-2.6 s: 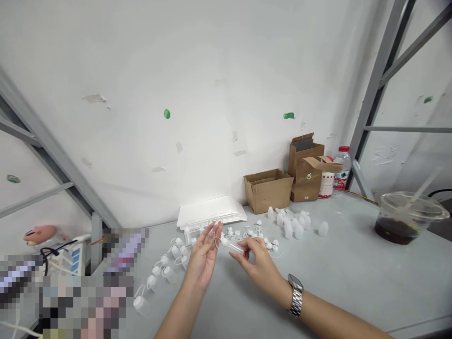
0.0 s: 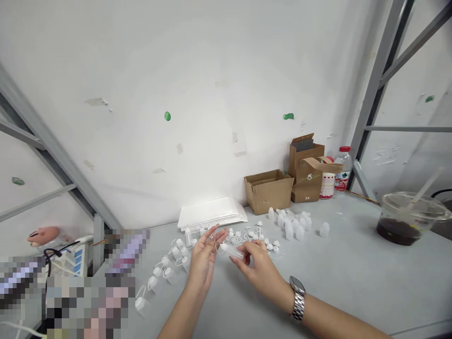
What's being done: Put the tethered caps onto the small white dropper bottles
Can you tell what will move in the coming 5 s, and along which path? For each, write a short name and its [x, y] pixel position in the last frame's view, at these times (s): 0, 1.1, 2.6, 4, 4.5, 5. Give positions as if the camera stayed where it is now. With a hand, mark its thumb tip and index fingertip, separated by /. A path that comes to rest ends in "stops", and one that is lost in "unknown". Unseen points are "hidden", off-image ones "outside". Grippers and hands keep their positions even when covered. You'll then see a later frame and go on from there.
small white dropper bottle with tethered cap: [231, 250] [231, 251] [225, 268] stops
left hand: [217, 234]/[217, 226] [216, 235]/[216, 226] [206, 227]/[225, 229] [209, 228]/[229, 232] [203, 227]/[224, 229] [211, 228]/[231, 234]
right hand: [234, 257]/[237, 257] [233, 258]/[237, 257] [230, 275]/[232, 273] [230, 277]/[232, 274] [231, 273]/[233, 272] [230, 273]/[233, 275]

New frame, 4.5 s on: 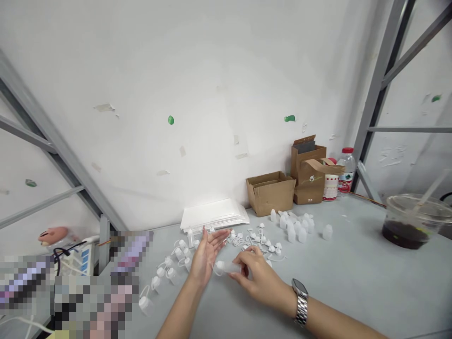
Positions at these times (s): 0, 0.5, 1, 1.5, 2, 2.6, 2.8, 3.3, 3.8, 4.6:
small white dropper bottle with tethered cap: [227, 268] [228, 269] [240, 235] hidden hidden [209, 249] stops
small white dropper bottle: [328, 232] [328, 232] [328, 232] [328, 232] [328, 232] [328, 232] [325, 232] [280, 278] [265, 286] [252, 301]
white tethered cap: hidden hidden hidden hidden hidden hidden hidden hidden [229, 262] [241, 287]
left hand: [206, 228]/[226, 231] [213, 230]/[233, 235] [205, 231]/[218, 226] [243, 276]/[246, 255] [227, 265]/[227, 247] [235, 257]/[238, 250] [243, 270]/[246, 268] [250, 252]/[255, 251] [233, 255]/[233, 258] [244, 282]/[232, 272]
right hand: [232, 274]/[235, 273] [232, 274]/[235, 276] [242, 241]/[239, 246] unknown

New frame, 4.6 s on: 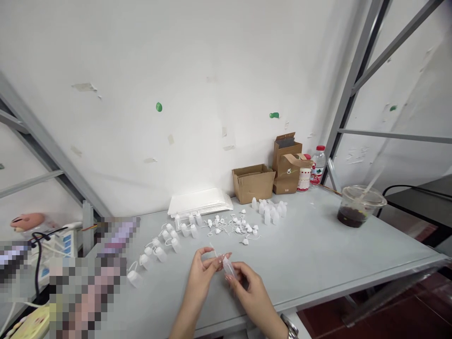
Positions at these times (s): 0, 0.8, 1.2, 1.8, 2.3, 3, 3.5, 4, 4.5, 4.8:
small white dropper bottle: [229, 268] [229, 270] [234, 273] [233, 270] [234, 268] [236, 265] [239, 265] stops
white tethered cap: [220, 258] [223, 259] [228, 260] [224, 260] [229, 255] [228, 256] [232, 253] [231, 255] [233, 257] [229, 254]
left hand: [222, 253]/[213, 248] [224, 255]/[227, 255] [230, 258]/[237, 261] [227, 257]/[233, 256] [232, 254]/[237, 253] [226, 253]/[235, 252] [234, 255]/[240, 252] [231, 254]/[239, 255] [238, 260]/[243, 254] [234, 257]/[237, 252]
right hand: [228, 274]/[225, 269] [228, 277]/[225, 271] [237, 270]/[231, 286] [230, 273]/[228, 269] [232, 271]/[229, 270] [234, 267]/[230, 269] [240, 262]/[234, 278] [234, 268]/[229, 277] [239, 266]/[238, 284] [238, 263]/[233, 272]

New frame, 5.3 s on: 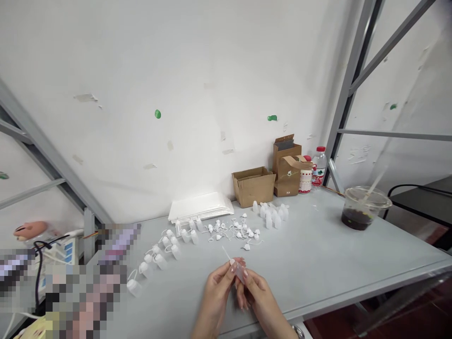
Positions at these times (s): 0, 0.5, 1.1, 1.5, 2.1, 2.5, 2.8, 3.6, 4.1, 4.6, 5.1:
small white dropper bottle: [239, 272] [236, 274] [262, 255] [263, 256] [240, 265] [236, 271] [236, 273] [237, 273] [234, 272] stops
white tethered cap: [232, 262] [230, 263] hidden hidden [252, 244] stops
white tethered cap: [246, 247] [246, 247] [246, 247] [246, 243] [231, 257] [226, 262] [225, 264] [226, 265] [223, 267] stops
left hand: [236, 265]/[241, 259] [229, 261]/[237, 258] [246, 251]/[249, 243] [246, 245]/[246, 244] [233, 259]/[234, 260] [227, 259]/[230, 258] [227, 261]/[231, 260] [226, 264]/[229, 259] stops
right hand: [243, 268]/[238, 287] [241, 269]/[234, 289] [265, 259]/[259, 266] [264, 260]/[259, 264] [241, 268]/[240, 270] [234, 276]/[234, 274] [235, 278]/[233, 274] [235, 274]/[235, 271] [234, 274]/[232, 271] [231, 277]/[232, 272] [235, 276]/[233, 278]

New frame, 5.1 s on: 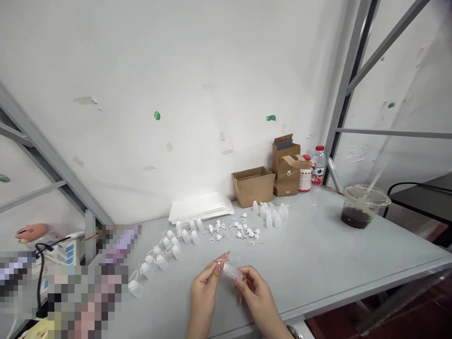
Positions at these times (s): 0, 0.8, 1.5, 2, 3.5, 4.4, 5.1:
small white dropper bottle: [233, 273] [239, 269] [228, 279] [229, 278] [228, 279] [225, 275] [163, 276]
white tethered cap: [222, 266] [230, 266] [219, 278] [220, 275] [219, 276] [220, 272] [163, 271]
left hand: [223, 263]/[227, 259] [233, 279]/[234, 289] [201, 265]/[200, 255] [210, 263]/[209, 256] [212, 262]/[211, 257] [227, 269]/[220, 255] [171, 270]/[167, 265]
right hand: [235, 275]/[233, 278] [247, 265]/[243, 277] [238, 274]/[237, 284] [238, 275]/[236, 285] [236, 276]/[235, 286] [237, 272]/[234, 283] [236, 276]/[228, 274]

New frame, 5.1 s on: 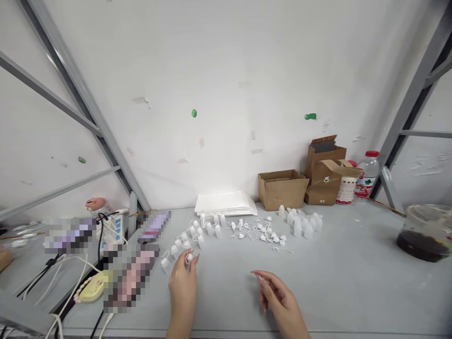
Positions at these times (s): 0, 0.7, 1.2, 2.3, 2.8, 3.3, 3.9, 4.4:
white tethered cap: [278, 250] [278, 250] [278, 250] [258, 253] [241, 258] [249, 262] [255, 263] [255, 266]
small white dropper bottle: [297, 229] [297, 229] [297, 229] [304, 240] [259, 279] [257, 278] [259, 277] [260, 280]
left hand: [197, 257]/[193, 252] [196, 256]/[185, 249] [234, 266]/[229, 256] [257, 253]/[263, 246] [245, 256]/[246, 255] [249, 261]/[250, 260] [256, 266]/[261, 265] [260, 267]/[267, 270]
right hand: [261, 278]/[251, 274] [260, 278]/[251, 278] [278, 262]/[272, 258] [294, 240]/[298, 247] [257, 283]/[250, 266] [255, 285]/[251, 282] [257, 283]/[252, 288] [258, 283]/[256, 291]

